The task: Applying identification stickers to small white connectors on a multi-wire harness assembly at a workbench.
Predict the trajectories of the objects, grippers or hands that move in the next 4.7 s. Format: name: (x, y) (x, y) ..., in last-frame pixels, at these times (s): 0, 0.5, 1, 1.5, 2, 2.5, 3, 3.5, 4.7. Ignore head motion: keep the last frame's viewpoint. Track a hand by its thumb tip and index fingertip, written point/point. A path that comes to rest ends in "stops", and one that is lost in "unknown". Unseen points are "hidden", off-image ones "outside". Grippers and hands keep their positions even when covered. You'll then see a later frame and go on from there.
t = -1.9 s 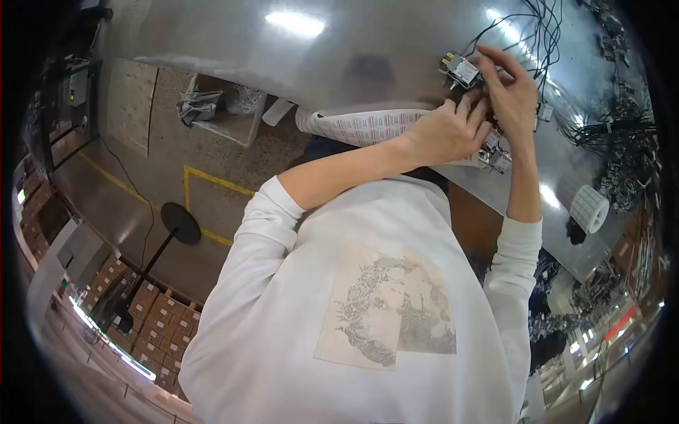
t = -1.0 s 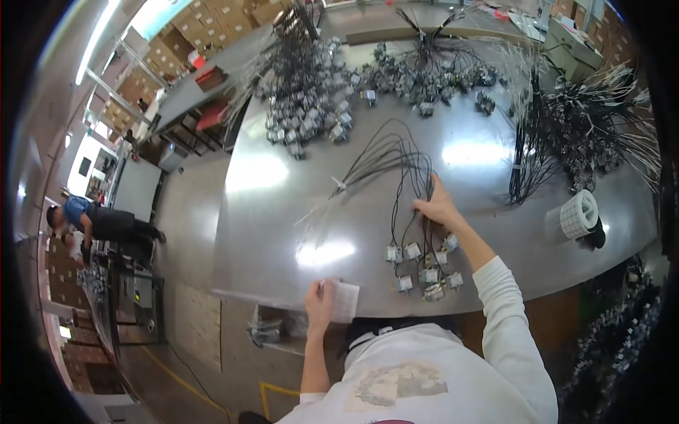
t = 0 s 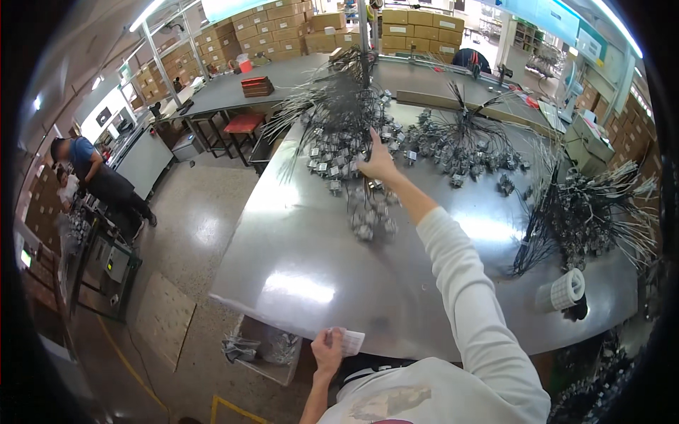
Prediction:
black wire bundle with metal connectors: (534, 246) (534, 246) (534, 246) (519, 250) (552, 209) (525, 208) (449, 218) (431, 229) (437, 233)
white sticker sheet: (350, 341) (349, 340) (391, 329) (428, 330) (409, 332) (395, 331) (341, 347) (293, 357) (344, 330)
left hand: (336, 330)/(337, 333) (340, 323)/(334, 326) (392, 306)/(391, 303) (430, 310)/(432, 309) (412, 312)/(411, 307) (388, 315)/(389, 311) (317, 340)/(323, 340) (263, 352)/(271, 351) (329, 312)/(330, 313)
right hand: (362, 159)/(375, 124) (385, 283)/(379, 274) (508, 273)/(519, 256) (493, 257)/(511, 246) (544, 201)/(542, 205) (551, 137)/(532, 137) (431, 182)/(440, 191) (468, 169)/(442, 156) (442, 208)/(445, 192)

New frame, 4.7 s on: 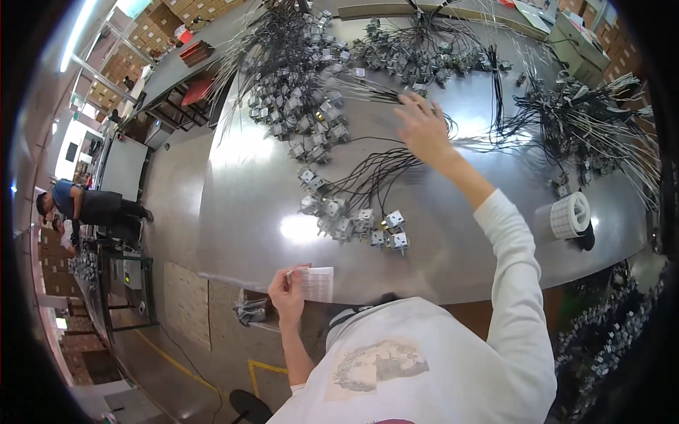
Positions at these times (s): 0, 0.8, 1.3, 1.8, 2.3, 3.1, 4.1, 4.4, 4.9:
black wire bundle with metal connectors: (403, 157) (415, 153) (427, 156) (436, 169) (437, 178) (435, 174) (426, 169) (426, 169) (425, 187)
white sticker sheet: (316, 284) (342, 269) (358, 272) (354, 276) stops
left hand: (296, 270)/(299, 269) (341, 233)/(341, 218) (360, 235)/(362, 221) (358, 247)/(357, 245) (351, 243)/(352, 241) (350, 243)/(351, 240) (354, 243)/(354, 243) (354, 245)/(358, 239) (351, 243)/(354, 234)
right hand: (402, 128)/(401, 108) (396, 237)/(387, 225) (459, 227)/(444, 224) (421, 252)/(411, 235) (434, 261)/(418, 246) (457, 247)/(443, 236) (468, 219)/(450, 211) (458, 244)/(441, 224) (423, 261)/(415, 240)

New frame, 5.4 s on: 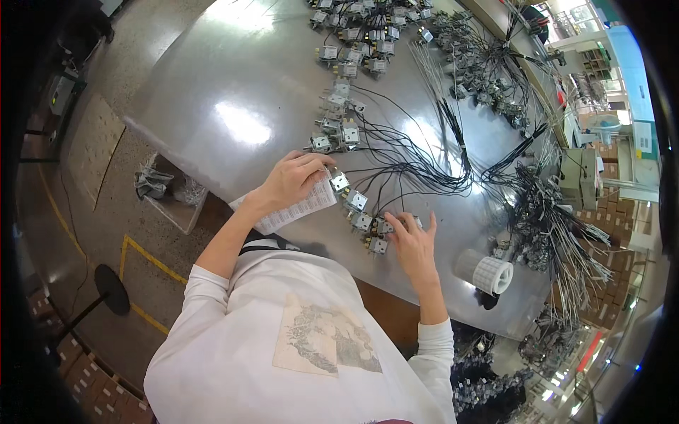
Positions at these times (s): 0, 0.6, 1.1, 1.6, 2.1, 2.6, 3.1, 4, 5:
white sticker sheet: (300, 205) (290, 188) (317, 213) (327, 223) (332, 226) (336, 237) (340, 225) (332, 222) (347, 219)
small white sticker: hidden hidden hidden hidden hidden hidden (390, 200) (416, 194) (435, 187)
left hand: (319, 176)/(325, 171) (315, 148)/(318, 145) (324, 177)/(323, 175) (354, 190)/(353, 191) (355, 188)/(343, 187) (360, 206)/(354, 207) (358, 197)/(337, 200) (374, 203)/(371, 193) (360, 194)/(363, 190)
right hand: (395, 233)/(389, 215) (359, 226)/(363, 209) (352, 223)/(372, 199) (352, 217)/(363, 205) (368, 214)/(375, 208) (368, 213)/(371, 207) (369, 222)/(388, 202) (385, 211)/(415, 194) (377, 210)/(430, 192)

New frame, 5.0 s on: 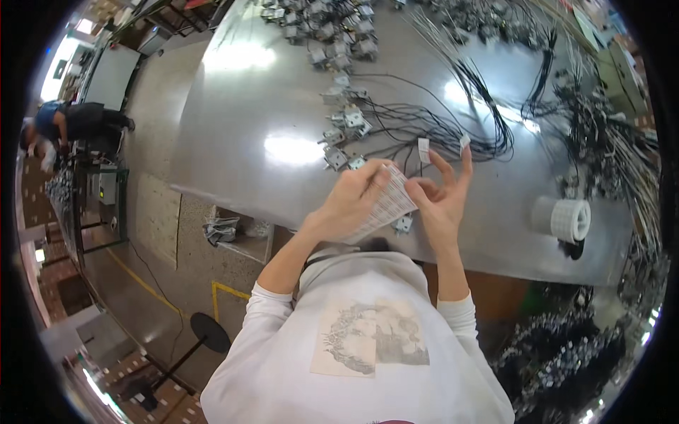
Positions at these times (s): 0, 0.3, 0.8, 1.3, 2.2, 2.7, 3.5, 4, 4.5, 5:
white sticker sheet: (386, 204) (391, 207) (396, 217) (348, 237) (349, 234) (339, 241) (337, 239) (343, 251) (342, 252) (334, 242)
small white sticker: (465, 141) (468, 143) (468, 147) (474, 153) (446, 163) (463, 158) (437, 168) (447, 181) (438, 188) (445, 171)
small white sticker: (423, 149) (426, 151) (440, 147) (450, 156) (430, 157) (431, 168) (415, 175) (415, 199) stops
small white sticker: hidden hidden (412, 166) (440, 183) (432, 196) hidden hidden (434, 197) stops
left hand: (388, 174)/(394, 170) (393, 175)/(396, 170) (402, 185)/(396, 190) (422, 235)/(421, 225) (423, 231)/(423, 219) (401, 238)/(401, 226) (399, 233)/(397, 225) (389, 242)/(386, 234) (379, 244)/(383, 236) (385, 242)/(389, 230)
right hand: (412, 185)/(464, 148) (410, 187)/(467, 146) (412, 187)/(467, 147) (449, 200)/(476, 151) (442, 195)/(440, 160) (431, 205)/(462, 159) (421, 203)/(434, 164) (415, 227)/(447, 186) (415, 227)/(437, 190) (413, 211)/(445, 171)

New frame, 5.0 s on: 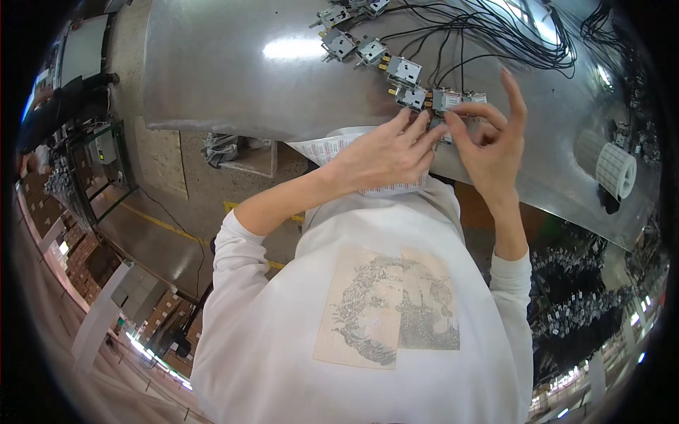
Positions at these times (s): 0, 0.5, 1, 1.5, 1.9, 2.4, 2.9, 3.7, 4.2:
black wire bundle with metal connectors: (491, 32) (479, 31) (480, 27) (483, 28) (481, 22) (479, 24) (479, 18) (476, 16) (476, 12)
white sticker sheet: (345, 154) (334, 157) (332, 147) (336, 147) (337, 146) (333, 142) (335, 140) (328, 140) (328, 139)
small white sticker: (503, 70) (465, 42) (465, 45) (449, 66) (463, 43) (416, 72) (413, 75) hidden hidden
left hand: (411, 154)/(416, 138) (393, 138)/(392, 123) (413, 152)/(419, 133) (414, 148)/(418, 129) (423, 146)/(427, 126) (412, 125)/(410, 106) (420, 123)/(415, 106) (394, 108)/(387, 98) (400, 104)/(392, 93)
right hand: (451, 118)/(498, 70) (429, 93)/(468, 46) (450, 104)/(470, 53) (447, 109)/(447, 71) (450, 83)/(469, 46) (434, 74)/(438, 72) (426, 51)/(430, 37) (393, 53)/(429, 6) (393, 58)/(413, 17)

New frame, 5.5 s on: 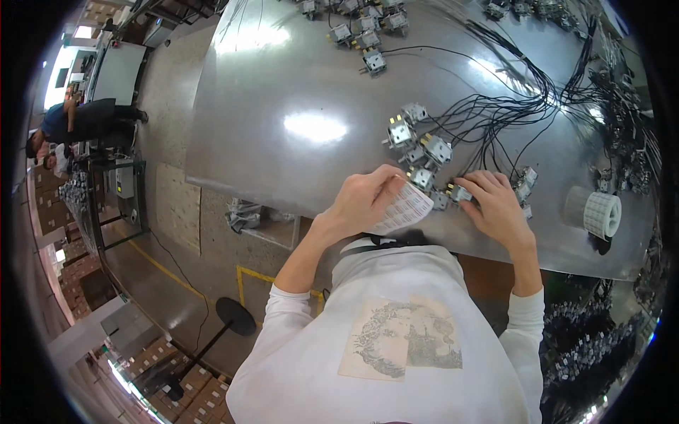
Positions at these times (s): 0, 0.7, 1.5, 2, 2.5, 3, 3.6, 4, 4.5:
white sticker sheet: (401, 209) (416, 203) (425, 205) (427, 213) (414, 242) (393, 251) (366, 232) (363, 218) (366, 219)
small white sticker: hidden hidden (470, 164) (510, 149) (522, 155) (477, 163) (500, 154) (513, 107) (475, 123)
small white sticker: hidden hidden hidden (461, 171) (481, 172) (452, 182) (461, 184) hidden hidden
small white sticker: hidden hidden hidden hidden (464, 190) (444, 201) hidden hidden hidden
left hand: (394, 183)/(397, 179) (442, 169)/(429, 170) (442, 177)/(438, 166) (438, 173)/(434, 172) (436, 210)/(425, 209) (411, 226)/(415, 216) (421, 226)/(426, 211) (437, 194)/(427, 185) (442, 194)/(441, 175)
right hand: (467, 201)/(462, 177) (450, 194)/(452, 189) (459, 187)/(472, 168) (457, 184)/(507, 149) (473, 194)/(516, 159) (453, 203)/(479, 164) (453, 196)/(487, 154) (462, 149)/(508, 116) (455, 160)/(469, 125)

